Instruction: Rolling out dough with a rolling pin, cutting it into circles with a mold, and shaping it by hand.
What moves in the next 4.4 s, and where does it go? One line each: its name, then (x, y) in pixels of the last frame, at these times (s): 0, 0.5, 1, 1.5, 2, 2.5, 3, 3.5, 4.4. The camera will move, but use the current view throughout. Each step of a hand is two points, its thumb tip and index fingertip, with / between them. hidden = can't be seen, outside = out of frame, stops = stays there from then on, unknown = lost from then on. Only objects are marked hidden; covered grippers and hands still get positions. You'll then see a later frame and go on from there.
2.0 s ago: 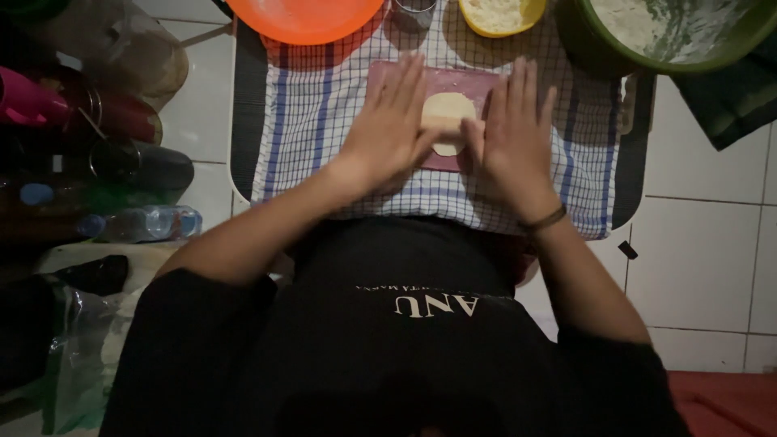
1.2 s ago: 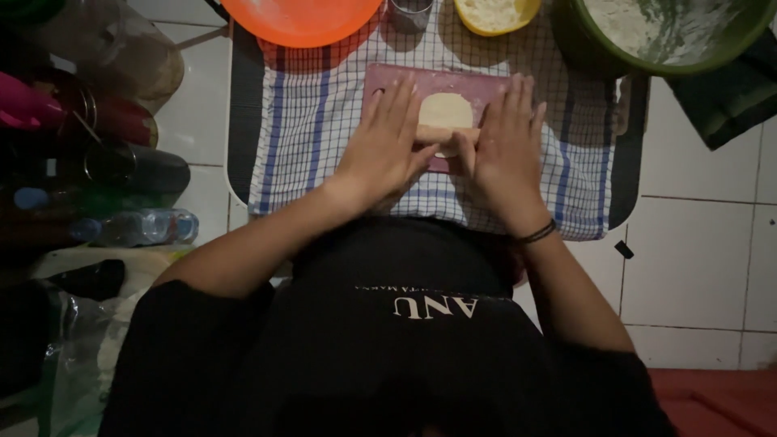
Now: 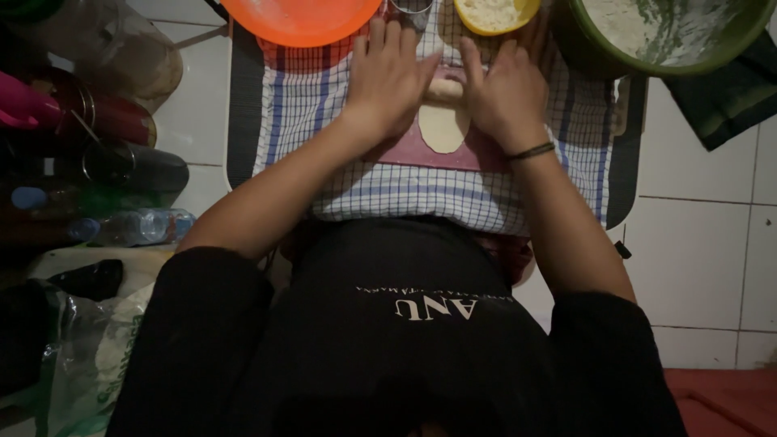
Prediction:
wooden rolling pin: (449, 89) (446, 132) (556, 85) (547, 88) (543, 87) (540, 89) (519, 91) (509, 93) (467, 107)
flat dough sheet: (443, 121) (443, 121) (443, 121) (451, 122) (457, 131) (494, 157) (454, 127) (454, 116) (456, 126)
left hand: (421, 65)/(427, 49) (410, 103)/(411, 98) (440, 110)/(435, 94) (447, 109)/(441, 87) (456, 122)/(453, 113) (482, 155)/(489, 146) (424, 109)/(432, 91) (434, 109)/(442, 78) (453, 89)/(451, 43)
right hand: (467, 46)/(502, 57) (457, 148)/(472, 131) (543, 124)/(545, 115) (534, 126)/(543, 108) (534, 127)/(541, 107) (532, 126)/(538, 109) (517, 131)/(528, 118) (511, 133)/(522, 116) (486, 102)/(526, 70)

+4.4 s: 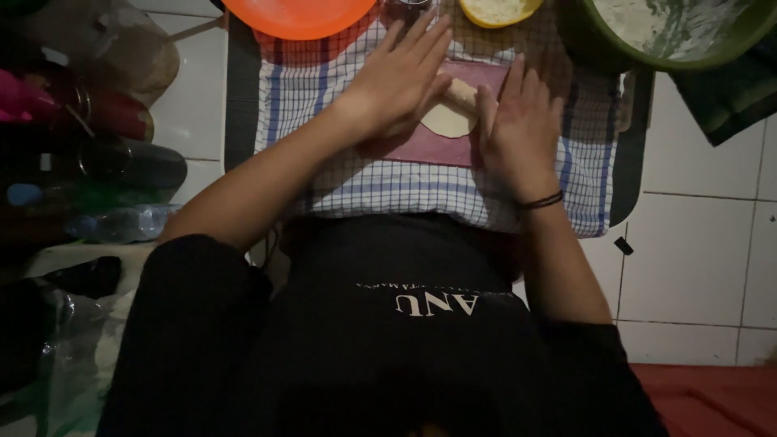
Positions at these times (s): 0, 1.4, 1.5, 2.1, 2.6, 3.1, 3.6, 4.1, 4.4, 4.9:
wooden rolling pin: (463, 96) (461, 92) (470, 92) (456, 114) (455, 124) (465, 95) (444, 137) (470, 97) (451, 132) (466, 96)
left hand: (448, 77)/(447, 30) (460, 85)/(447, 35) (470, 73)/(449, 32) (450, 123)/(444, 64) (442, 154)/(433, 91) (466, 86)/(456, 34) (428, 183)/(422, 117) (481, 83)/(464, 32) (442, 179)/(435, 110) (475, 82)/(456, 38)
right hand: (482, 91)/(523, 58) (479, 86)/(517, 51) (488, 79)/(524, 52) (466, 118)/(508, 74) (455, 141)/(502, 95) (481, 81)/(516, 45) (438, 175)/(479, 122) (488, 77)/(525, 41) (437, 157)/(487, 103) (477, 69)/(515, 32)

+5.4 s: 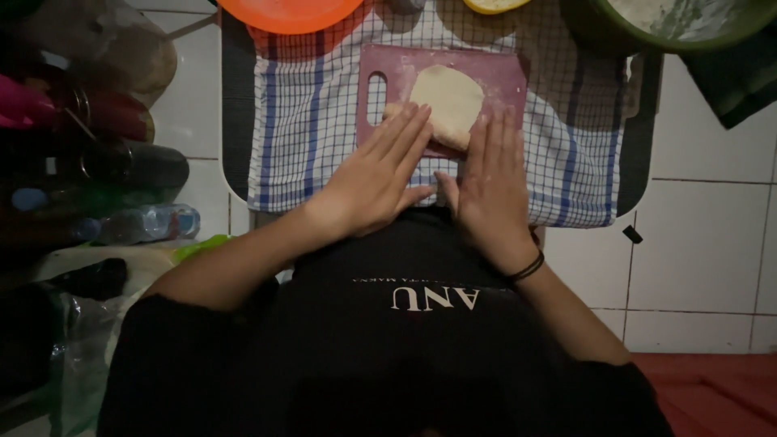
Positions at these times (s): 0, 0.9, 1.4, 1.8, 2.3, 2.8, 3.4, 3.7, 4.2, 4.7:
wooden rolling pin: (447, 134) (459, 113) (453, 120) (474, 81) (462, 93) (456, 101) (469, 85) (467, 77) (470, 58) (508, 52)
flat dough sheet: (446, 101) (446, 101) (446, 101) (446, 101) (446, 101) (453, 117) (459, 98) (459, 99) (446, 100) (446, 100)
left hand: (433, 186)/(428, 122) (459, 105)/(453, 42) (449, 141)/(441, 80) (479, 61)/(453, 33) (471, 100)/(456, 38) (454, 107)/(443, 40) (436, 73)/(434, 63) (434, 82)/(432, 70) (443, 56)/(441, 13) (416, 9)/(407, 6)
right hand: (437, 171)/(482, 117) (473, 91)/(505, 50) (463, 124)/(501, 72) (492, 46)/(519, 32) (480, 75)/(522, 31) (480, 109)/(506, 56) (502, 93)/(513, 87) (493, 94)/(495, 71) (505, 81)/(494, 47) (536, 80)/(537, 55)

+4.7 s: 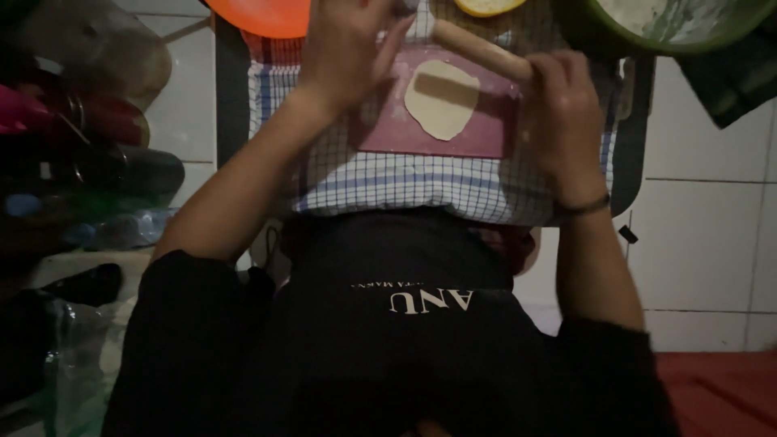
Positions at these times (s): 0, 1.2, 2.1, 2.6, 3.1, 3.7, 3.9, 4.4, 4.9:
wooden rolling pin: (500, 59) (544, 75) stops
metal ring cutter: (404, 6) (441, 88) (441, 90) (443, 88) (444, 88) (435, 85) stops
left hand: (409, 18)/(400, 15) (433, 115)/(437, 66) (425, 79)/(442, 59) (424, 81)/(437, 69) (426, 77)/(439, 68) (408, 120)/(432, 59) (409, 109)/(433, 73) stops
right hand: (529, 86)/(529, 62) (456, 131)/(481, 81) (442, 106)/(464, 57) (434, 105)/(452, 59) (437, 105)/(448, 63) (423, 110)/(433, 54) (426, 113)/(439, 80) (420, 107)/(434, 73) (424, 120)/(427, 87)

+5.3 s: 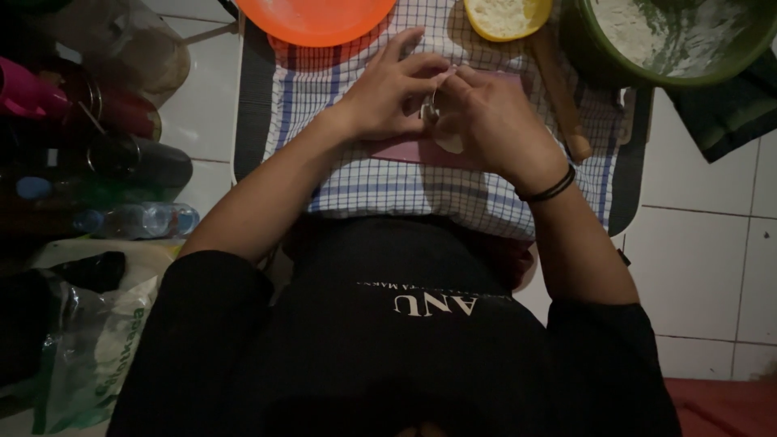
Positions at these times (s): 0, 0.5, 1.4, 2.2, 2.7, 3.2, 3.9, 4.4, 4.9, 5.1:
metal ring cutter: (449, 97) (449, 98) (449, 97) (445, 103) (456, 107) (454, 104) (422, 18) stops
left hand: (428, 123)/(445, 88) (425, 121)/(452, 81) (434, 126)/(454, 81) (433, 131)/(446, 90) (436, 133)/(450, 85) (441, 138)/(458, 82) (416, 48)/(414, 39) (438, 80)/(444, 67) (438, 90)/(447, 72) (436, 85)/(442, 79)
right hand: (447, 129)/(438, 88) (437, 120)/(445, 85) (438, 119)/(456, 100) (438, 136)/(440, 104) (460, 163)/(430, 83) (497, 134)/(503, 113) (487, 132)/(495, 112) (477, 132)/(483, 112) (477, 109)/(485, 98) (476, 109)/(485, 105)

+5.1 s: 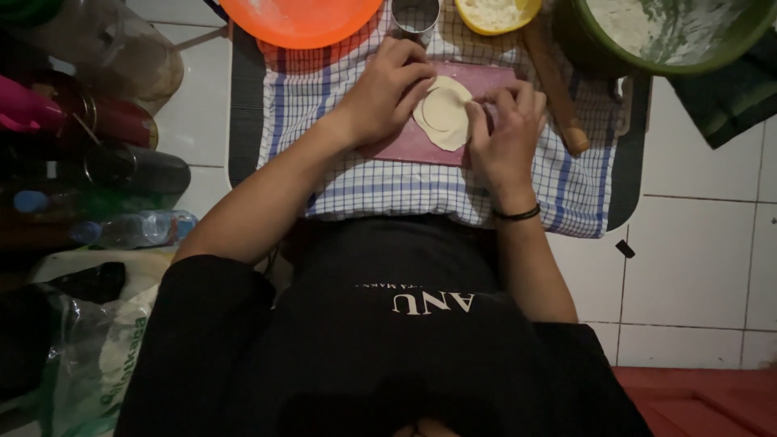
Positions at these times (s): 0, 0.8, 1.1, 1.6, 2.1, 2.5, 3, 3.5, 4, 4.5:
flat dough sheet: (447, 123) (440, 133) (447, 127) (437, 133) (438, 141) stops
round dough disc: (442, 109) (444, 114) (445, 116) (439, 117) (442, 121) (447, 121) (452, 120) (456, 121) (454, 111) (380, 23)
left hand: (429, 84)/(435, 78) (447, 114)/(453, 109) (435, 121)/(437, 110) (440, 131)/(440, 103) (449, 106)/(447, 89) (455, 111)/(456, 88) (460, 117)/(454, 105) (451, 126)/(456, 118) (438, 114)/(448, 108) (361, 30)/(356, 21)
right hand: (470, 107)/(479, 103) (445, 135)/(448, 113) (466, 117)/(475, 90) (450, 117)/(463, 96) (448, 118)/(460, 99) (469, 117)/(479, 79) (480, 115)/(486, 76) (459, 138)/(456, 117) (470, 127)/(468, 115) (396, 31)/(400, 10)

